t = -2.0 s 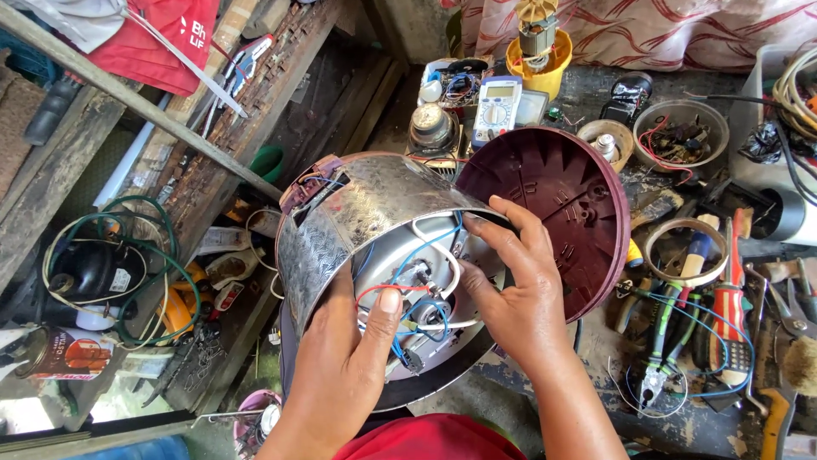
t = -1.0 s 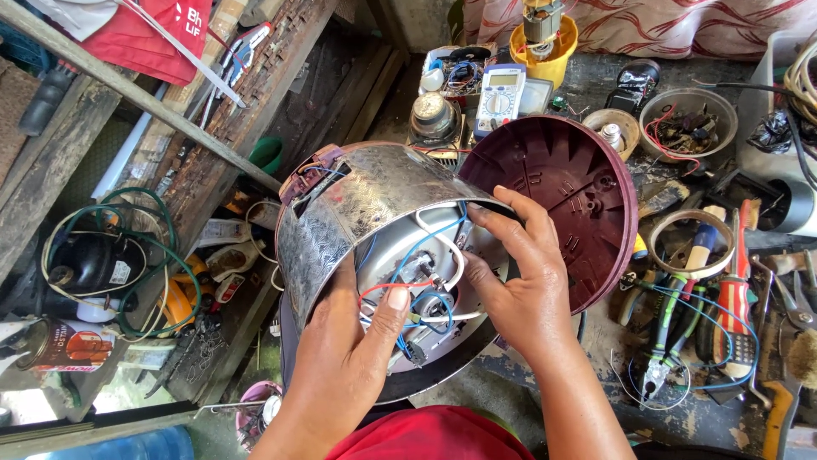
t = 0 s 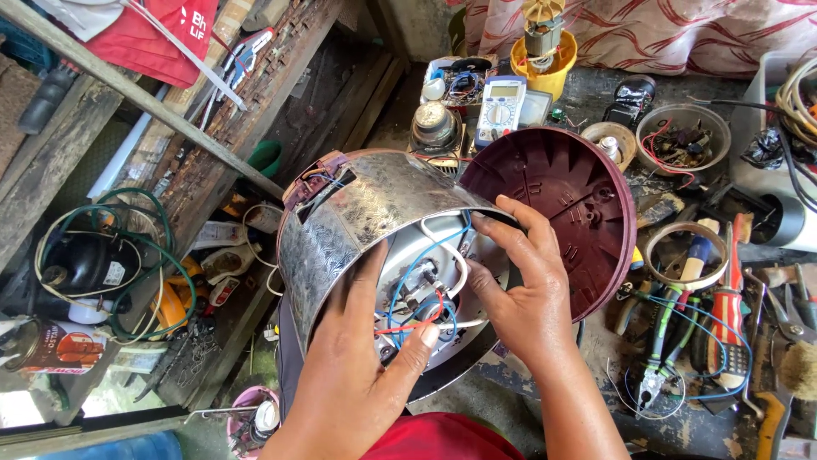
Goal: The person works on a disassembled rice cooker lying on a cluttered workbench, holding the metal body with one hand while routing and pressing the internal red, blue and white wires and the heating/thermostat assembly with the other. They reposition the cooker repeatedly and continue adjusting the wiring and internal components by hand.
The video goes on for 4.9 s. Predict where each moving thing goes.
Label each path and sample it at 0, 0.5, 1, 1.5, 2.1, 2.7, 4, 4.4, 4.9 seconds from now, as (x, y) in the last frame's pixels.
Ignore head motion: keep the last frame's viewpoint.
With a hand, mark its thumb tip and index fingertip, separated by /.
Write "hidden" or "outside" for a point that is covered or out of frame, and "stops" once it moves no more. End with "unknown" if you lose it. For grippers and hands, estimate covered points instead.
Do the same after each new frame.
steel rice cooker body with wiring: (389, 271) (391, 269) (384, 272) (369, 279) (367, 283) (376, 279) (379, 282) (372, 286) (380, 283)
left hand: (426, 327)/(380, 242) (425, 344)/(383, 258) (422, 382)/(369, 280) (367, 400)/(307, 304) (331, 382)/(348, 339) (323, 335)/(343, 319) (321, 336)/(335, 345) stops
right hand: (468, 262)/(477, 225) (469, 262)/(477, 225) (467, 261)/(477, 225) (458, 264)/(470, 225) (456, 266)/(472, 226) (460, 263)/(474, 223) (467, 264)/(475, 222) (446, 268)/(437, 231) (478, 258)/(481, 257)

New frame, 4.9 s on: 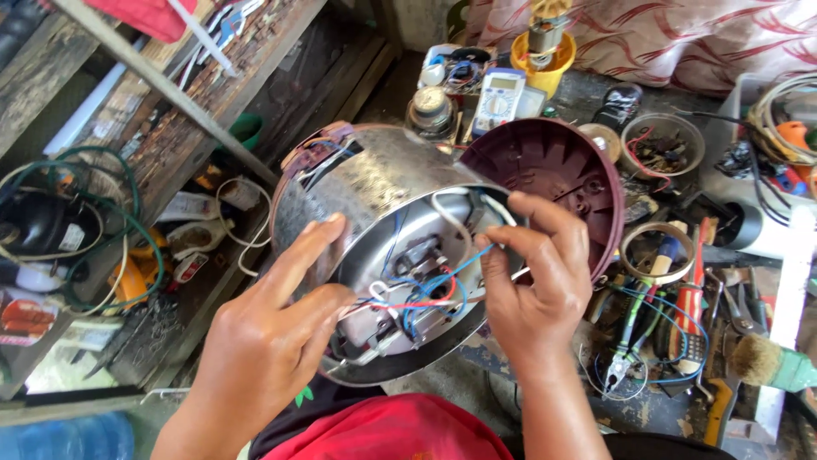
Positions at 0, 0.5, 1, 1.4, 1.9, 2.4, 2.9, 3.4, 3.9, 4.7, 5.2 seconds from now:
steel rice cooker body with wiring: (393, 249) (417, 247) (417, 242) (406, 244) (397, 248) (395, 249) (394, 247) (401, 249) (402, 250) (409, 248) (400, 249)
left hand: (327, 299)/(345, 308) (342, 288)/(359, 305) (345, 290)/(356, 302) (336, 295)/(356, 303) (329, 297)/(348, 307) (326, 298)/(345, 304) (327, 289)/(350, 292) (332, 279)/(357, 283) (343, 282)/(361, 267) (344, 285)/(359, 283) (339, 288)/(353, 288)
right hand: (489, 233)/(493, 231) (509, 229)/(513, 226) (511, 222)/(514, 220) (501, 226)/(504, 224) (481, 237)/(486, 227) (484, 247)/(478, 242) (500, 244)/(494, 238) (500, 237)/(496, 238) (503, 233)/(502, 235) (504, 235)/(499, 236) (493, 235)/(494, 229)

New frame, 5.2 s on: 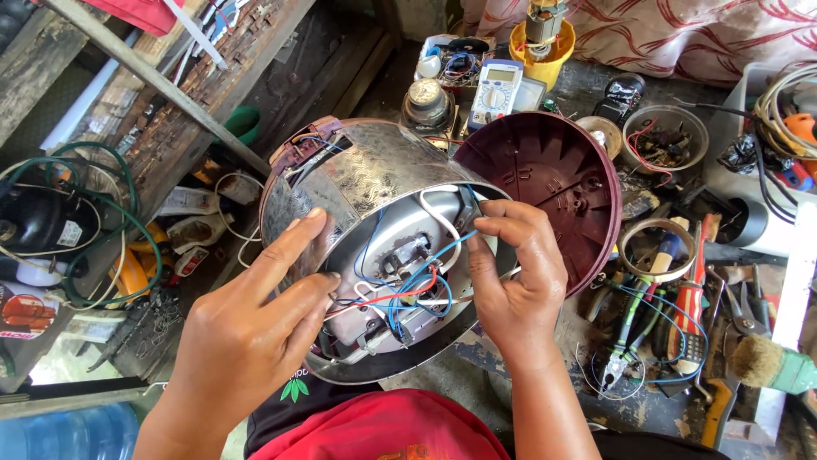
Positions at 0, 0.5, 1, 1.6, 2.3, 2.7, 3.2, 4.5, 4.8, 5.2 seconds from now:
steel rice cooker body with wiring: (382, 248) (383, 248) (379, 247) (379, 246) (368, 249) (379, 253) (388, 263) (364, 256) stops
right hand: (480, 233)/(480, 227) (471, 244)/(461, 231) (479, 249)/(472, 246) (479, 252)/(471, 237) (443, 293)/(440, 272) (432, 276)/(424, 291) (399, 300)/(401, 283) (446, 274)/(450, 280) stops

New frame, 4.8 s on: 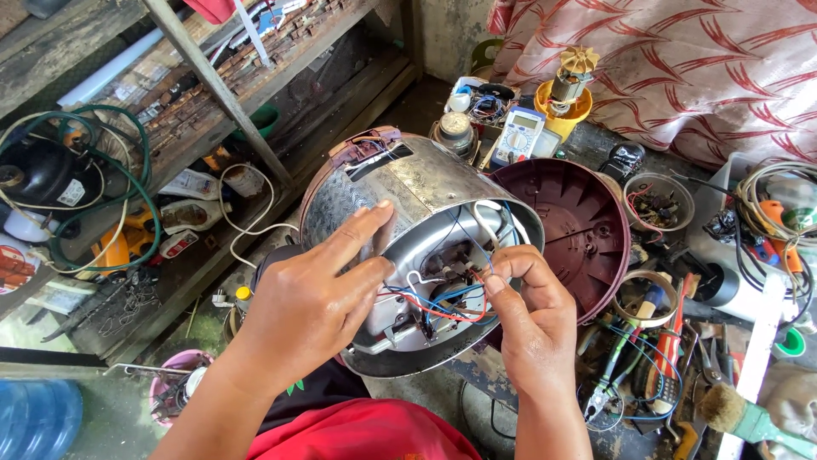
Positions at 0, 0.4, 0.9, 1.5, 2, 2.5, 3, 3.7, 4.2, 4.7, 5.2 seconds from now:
steel rice cooker body with wiring: (421, 250) (420, 250) (422, 250) (425, 251) (431, 250) (446, 254) (457, 255) (444, 251) (427, 251) (425, 251) (436, 250)
left hand: (369, 273)/(386, 275) (368, 273)/(387, 274) (370, 274)/(386, 276) (365, 293)/(387, 285) (411, 273)/(406, 274) (424, 280)/(424, 266) (430, 277)/(430, 267) (422, 267)/(424, 267) (375, 293)/(389, 289) (373, 283)/(383, 290) (388, 292)/(419, 285)
right hand: (491, 278)/(492, 284) (494, 279)/(493, 283) (481, 289)/(482, 293) (470, 299)/(473, 300) (474, 303)/(477, 307) (464, 298)/(462, 282) (467, 306)/(458, 302) (483, 293)/(486, 295) (479, 295)/(484, 297) (479, 294)/(484, 296) (490, 289)/(496, 292)

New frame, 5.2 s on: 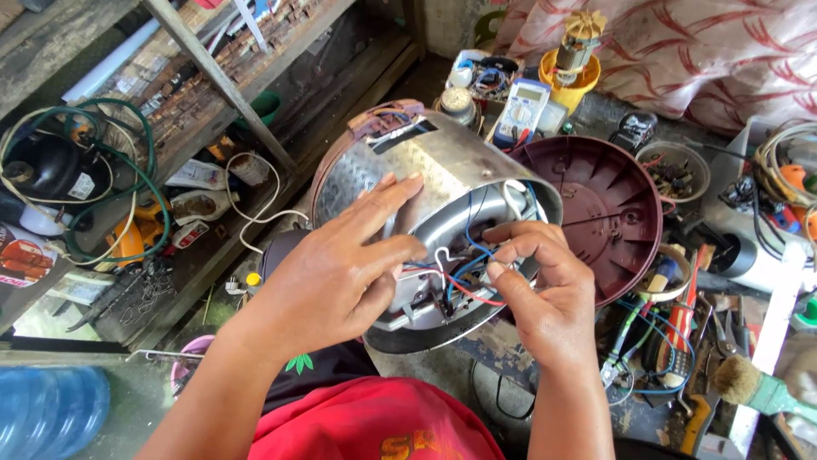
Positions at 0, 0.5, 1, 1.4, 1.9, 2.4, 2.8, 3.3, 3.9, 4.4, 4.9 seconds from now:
steel rice cooker body with wiring: (435, 226) (432, 225) (398, 201) (386, 193) (384, 221) (356, 237) (349, 222) (348, 222) (354, 225) (358, 216) (361, 213)
maroon plastic cooker base cover: (590, 220) (590, 220) (590, 220) (549, 210) (536, 200) (492, 193) (481, 184) (478, 180) (492, 197) (497, 197) (501, 198)
left hand: (387, 269)/(419, 261) (379, 242)/(426, 224) (333, 160)/(378, 144) (313, 139)/(338, 122) (281, 223)/(297, 207) (254, 274)/(256, 255) (241, 241)/(252, 232) (240, 249)/(252, 233) (249, 250)/(260, 237) (250, 236)/(268, 222) (256, 226)/(274, 220)
right hand: (492, 264)/(498, 267) (568, 269)/(569, 243) (574, 331)/(628, 303) (511, 305)/(584, 266) (506, 272)/(575, 234) (479, 263)/(538, 215) (472, 246)/(528, 197) (467, 242)/(524, 194) (475, 272)/(533, 242) (481, 269)/(536, 242) (483, 272)/(537, 244)

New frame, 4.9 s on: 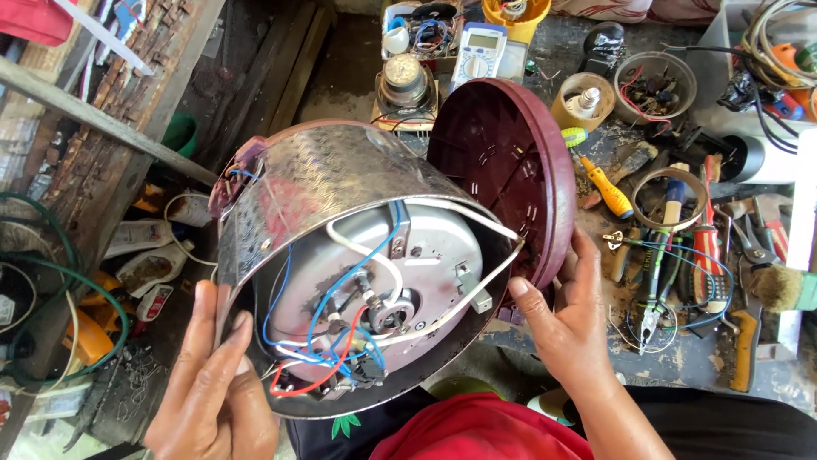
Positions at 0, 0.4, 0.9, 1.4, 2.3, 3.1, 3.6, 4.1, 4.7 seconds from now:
steel rice cooker body with wiring: (357, 268) (360, 271) (361, 269) (346, 268) (325, 268) (330, 284) (333, 294) (306, 293) (302, 288)
maroon plastic cooker base cover: (504, 181) (511, 182) (525, 185) (499, 192) (472, 198) (447, 190) (435, 183) (439, 177) (431, 186)
left hand: (234, 343)/(253, 324) (238, 341)/(258, 319) (251, 340)/(274, 310) (226, 348)/(233, 328) (205, 366)/(192, 314) unknown
right hand: (519, 282)/(563, 224) (522, 283)/(567, 230) (534, 284)/(576, 234) (495, 306)/(560, 236) (481, 302)/(535, 219) (469, 274)/(510, 194) (466, 240)/(495, 160) (465, 231)/(486, 156) (446, 252)/(480, 170)

